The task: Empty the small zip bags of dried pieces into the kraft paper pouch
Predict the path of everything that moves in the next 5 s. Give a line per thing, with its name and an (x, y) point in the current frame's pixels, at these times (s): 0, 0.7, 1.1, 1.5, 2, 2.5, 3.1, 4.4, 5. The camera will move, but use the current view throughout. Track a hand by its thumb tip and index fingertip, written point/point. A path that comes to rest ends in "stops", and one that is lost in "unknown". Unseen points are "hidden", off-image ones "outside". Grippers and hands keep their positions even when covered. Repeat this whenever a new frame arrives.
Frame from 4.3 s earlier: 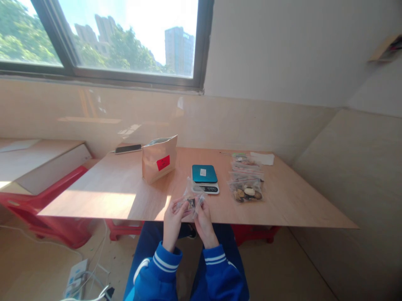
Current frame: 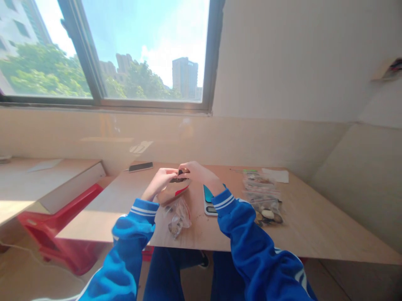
clear zip bag of brown dried pieces: (177, 218) (177, 218) (177, 218) (177, 218) (177, 218) (174, 222) (176, 216) (171, 209) (182, 215)
kraft paper pouch with red label: (174, 190) (175, 185) (174, 184) (173, 180) (174, 179) (178, 179) stops
handful of brown dried pieces: (183, 171) (174, 170) hidden hidden hidden hidden hidden hidden hidden
left hand: (178, 175)/(181, 174) (171, 166)/(177, 165) (170, 173)/(169, 164) (166, 170)/(166, 163) (165, 172)/(168, 168) (162, 193)/(156, 190) (172, 209)/(166, 203) (163, 218)/(165, 206) (178, 233)/(170, 206)
right hand: (179, 177)/(180, 178) (175, 176)/(175, 172) (176, 175)/(175, 175) (168, 165)/(169, 167) (189, 172)/(182, 172) (183, 215)/(175, 213) (177, 209)/(174, 208) (188, 186)/(182, 188) (188, 213)/(185, 206)

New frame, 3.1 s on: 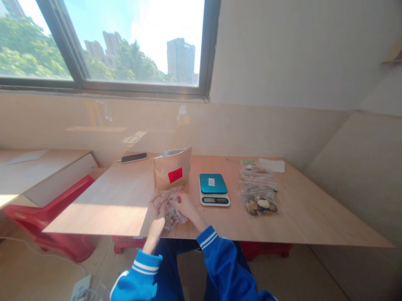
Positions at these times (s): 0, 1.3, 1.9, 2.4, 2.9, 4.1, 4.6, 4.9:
clear zip bag of brown dried pieces: (170, 209) (162, 204) (175, 208) (173, 208) (168, 209) (170, 213) (179, 204) (180, 203)
left hand: (167, 201)/(160, 195) (157, 211)/(158, 199) (172, 226)/(164, 199) (171, 226)/(169, 200) (168, 221)/(164, 197) (170, 230)/(165, 199) (174, 207)/(169, 193) (178, 203)/(173, 191)
right hand: (172, 201)/(169, 200) (182, 178)/(176, 180) (183, 205)/(180, 198) (178, 202)/(180, 198) (174, 201)/(173, 199) (183, 199)/(180, 201) (189, 202)/(180, 199) (189, 202)/(184, 199)

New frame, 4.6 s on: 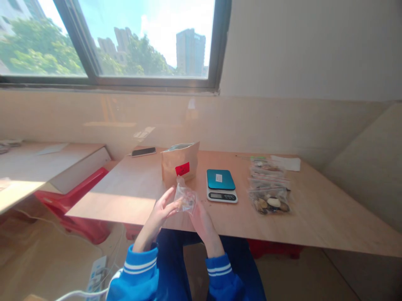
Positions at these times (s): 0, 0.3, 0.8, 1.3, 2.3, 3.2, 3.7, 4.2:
clear zip bag of brown dried pieces: (185, 197) (186, 197) (177, 195) (141, 204) (143, 193) (140, 196) stops
handful of brown dried pieces: hidden (193, 206) (192, 207) (198, 206) (197, 163) hidden hidden hidden
left hand: (180, 200)/(176, 186) (184, 196)/(180, 184) (169, 203)/(166, 189) (130, 202)/(129, 194) (151, 198)/(150, 191) (150, 200)/(149, 190) (148, 199)/(149, 192) (148, 198)/(147, 193)
right hand: (195, 196)/(186, 193) (195, 197)/(191, 193) (192, 200)/(194, 197) (198, 200)/(200, 197) (197, 163)/(196, 157) (182, 148)/(170, 138) (257, 184)/(250, 183) (272, 200)/(270, 198)

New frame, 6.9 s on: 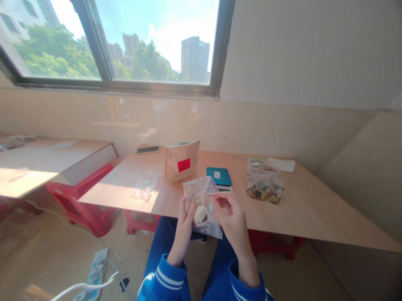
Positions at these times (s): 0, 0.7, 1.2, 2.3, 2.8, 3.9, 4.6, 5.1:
clear zip bag with a white slice and dark pieces: (203, 208) (202, 213) (200, 212) (177, 200) (173, 197) (184, 179) (192, 179) (187, 178)
flat brown dried slice: hidden hidden hidden (193, 135) (178, 145) hidden hidden hidden
left hand: (194, 202)/(189, 193) (193, 204)/(197, 203) (186, 205)/(189, 196) (171, 211)/(169, 197) (170, 210)/(165, 196) (184, 194)/(174, 182) (185, 185)/(178, 182) (181, 184)/(179, 185)
right hand: (216, 199)/(213, 197) (203, 206)/(200, 194) (199, 208)/(197, 201) (191, 135)/(191, 131) (184, 143)/(179, 146) (195, 174)/(193, 175) (191, 188)/(189, 181) (183, 186)/(182, 183)

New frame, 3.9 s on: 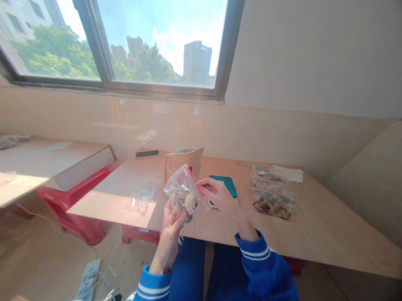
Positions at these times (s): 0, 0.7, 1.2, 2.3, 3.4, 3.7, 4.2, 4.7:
clear zip bag with a white slice and dark pieces: (185, 195) (194, 193) (189, 190) (179, 193) (140, 194) (144, 197) stops
handful of dark and white dried pieces: hidden hidden hidden (194, 190) (184, 147) (181, 149) hidden hidden
left hand: (185, 211)/(174, 195) (186, 200)/(178, 194) (182, 198)/(180, 197) (169, 197)/(169, 196) (150, 195)/(155, 187) (156, 199)/(159, 190) stops
right hand: (199, 188)/(196, 189) (193, 204)/(190, 194) (184, 200)/(183, 197) (185, 195)/(185, 186) (188, 149)/(181, 152) (183, 152)/(178, 148) (177, 148)/(178, 151) (177, 137)/(175, 139)

